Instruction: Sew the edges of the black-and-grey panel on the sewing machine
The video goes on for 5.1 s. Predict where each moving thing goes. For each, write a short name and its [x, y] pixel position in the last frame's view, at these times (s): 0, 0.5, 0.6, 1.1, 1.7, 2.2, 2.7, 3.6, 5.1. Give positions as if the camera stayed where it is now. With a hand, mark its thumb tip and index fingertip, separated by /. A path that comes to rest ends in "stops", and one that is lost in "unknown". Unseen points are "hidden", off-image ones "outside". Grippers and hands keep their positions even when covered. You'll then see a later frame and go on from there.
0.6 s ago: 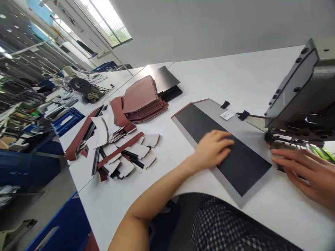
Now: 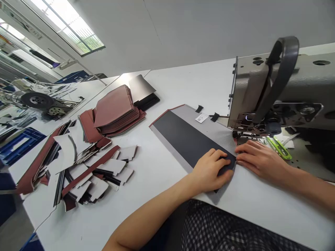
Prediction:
black-and-grey panel with maroon trim: [192, 142] [193, 142] [192, 142] [193, 143] [194, 142] [193, 143] [195, 133] [195, 125] [186, 137]
left hand: [232, 173]/[231, 164] [236, 173]/[234, 164] [235, 173]/[235, 164] [234, 171]/[236, 162] [233, 168]/[237, 160] [234, 170]/[235, 163] [232, 157]/[233, 152] [232, 142]/[231, 143] [223, 155]/[230, 155]
right hand: [241, 159]/[239, 161] [238, 156]/[240, 152] [238, 156]/[242, 153] [241, 158]/[237, 161] [241, 157]/[240, 161] [243, 165]/[235, 165] [244, 154]/[234, 152] [243, 143]/[235, 142] [239, 162]/[236, 155]

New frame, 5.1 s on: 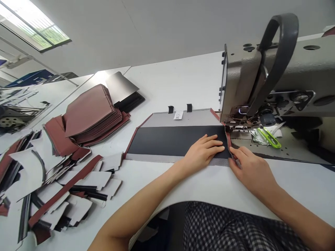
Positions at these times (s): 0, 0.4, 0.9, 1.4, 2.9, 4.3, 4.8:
black-and-grey panel with maroon trim: [178, 137] [179, 132] [179, 129] [180, 125] [187, 193] hidden hidden
left hand: [218, 151]/[225, 151] [217, 141]/[224, 140] [216, 145]/[235, 144] [217, 139]/[228, 146] [223, 149]/[224, 139] [159, 147]/[159, 138] [14, 200]/outside
right hand: [234, 157]/[230, 150] [238, 145]/[228, 141] [239, 145]/[233, 149] [238, 143]/[226, 141] [236, 145]/[226, 145] unknown

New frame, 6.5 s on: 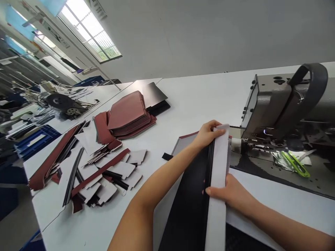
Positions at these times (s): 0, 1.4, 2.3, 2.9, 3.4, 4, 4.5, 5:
black-and-grey panel with maroon trim: [188, 195] [193, 176] [189, 185] [189, 186] [189, 187] [200, 200] [202, 201] [202, 203]
long pale grey strip with black zipper edge: [217, 188] [211, 189] [207, 199] [205, 200] [210, 202] [227, 209] [228, 210] [230, 208]
left hand: [226, 133]/[223, 131] [227, 132]/[225, 135] [226, 142]/[225, 145] [227, 153]/[232, 150] [229, 153]/[234, 149] [242, 150]/[244, 148] stops
right hand: [205, 191]/[206, 188] [232, 174]/[223, 170] [221, 205]/[220, 189] [224, 201]/[217, 189] [226, 204]/[219, 193] [253, 199]/[236, 192] stops

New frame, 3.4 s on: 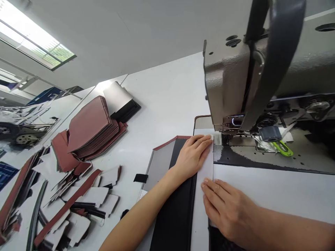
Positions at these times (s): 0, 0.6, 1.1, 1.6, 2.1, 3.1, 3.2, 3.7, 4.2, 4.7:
black-and-grey panel with maroon trim: [173, 197] [185, 211] [187, 212] [187, 217] [187, 215] [190, 209] [191, 206] [193, 201] [192, 191] [191, 189]
long pale grey strip with black zipper edge: [202, 202] [217, 207] [219, 208] [220, 208] [220, 210] [222, 210] [223, 208] [226, 206] [223, 201] [222, 205]
left hand: [210, 149]/[215, 142] [223, 142]/[225, 138] [224, 141]/[226, 137] [224, 142]/[225, 138] [223, 141]/[226, 138] [220, 144]/[227, 144] [220, 143]/[226, 143] [214, 153]/[227, 152] [214, 143]/[225, 145] [216, 191]/[226, 186]
right hand: [212, 210]/[203, 199] [239, 200]/[221, 194] [240, 197]/[224, 193] [240, 197]/[224, 195] [240, 199]/[223, 194] [235, 198]/[223, 190] [236, 194]/[224, 186] [238, 198]/[225, 196] [241, 188]/[224, 183] [245, 234]/[229, 227]

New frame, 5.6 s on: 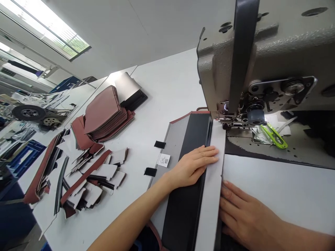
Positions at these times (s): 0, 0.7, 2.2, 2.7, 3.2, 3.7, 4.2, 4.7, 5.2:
black-and-grey panel with maroon trim: [186, 169] [188, 164] [191, 142] [193, 125] [193, 127] [193, 119] [194, 112] stops
long pale grey strip with black zipper edge: [211, 181] [213, 175] [216, 151] [216, 131] [218, 133] [217, 126] stops
left hand: [205, 164]/[219, 162] [211, 158]/[223, 154] [212, 147]/[224, 143] [215, 138]/[224, 136] [212, 195]/[222, 165] [217, 187]/[222, 152] [217, 165]/[224, 144] [212, 159]/[220, 155] [207, 153]/[219, 152]
right hand: [218, 223]/[211, 209] [223, 214]/[214, 210] [228, 179]/[216, 172] [223, 172]/[216, 159] [227, 190]/[218, 188] [231, 174]/[219, 171] [235, 160]/[225, 160] [243, 151]/[237, 159] [235, 160]/[223, 163]

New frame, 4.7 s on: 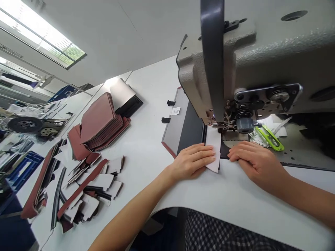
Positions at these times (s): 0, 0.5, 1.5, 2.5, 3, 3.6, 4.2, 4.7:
black-and-grey panel with maroon trim: [188, 117] [189, 117] [189, 108] [191, 99] [188, 98] [189, 99] [187, 99] [186, 97]
long pale grey strip with black zipper edge: [213, 132] [213, 132] [212, 131] [209, 115] [207, 98] [208, 97] [206, 97] [205, 94]
left hand: [209, 165]/[216, 161] [204, 159]/[216, 157] [206, 147]/[215, 152] [209, 139]/[217, 141] [211, 133]/[218, 134] [210, 133]/[218, 134] [210, 134]/[217, 134] [205, 126]/[209, 129]
right hand: [239, 155]/[233, 164] [232, 165]/[220, 168] [238, 151]/[228, 156] [233, 143]/[219, 139] [234, 143]/[223, 140] [261, 161]/[249, 154] unknown

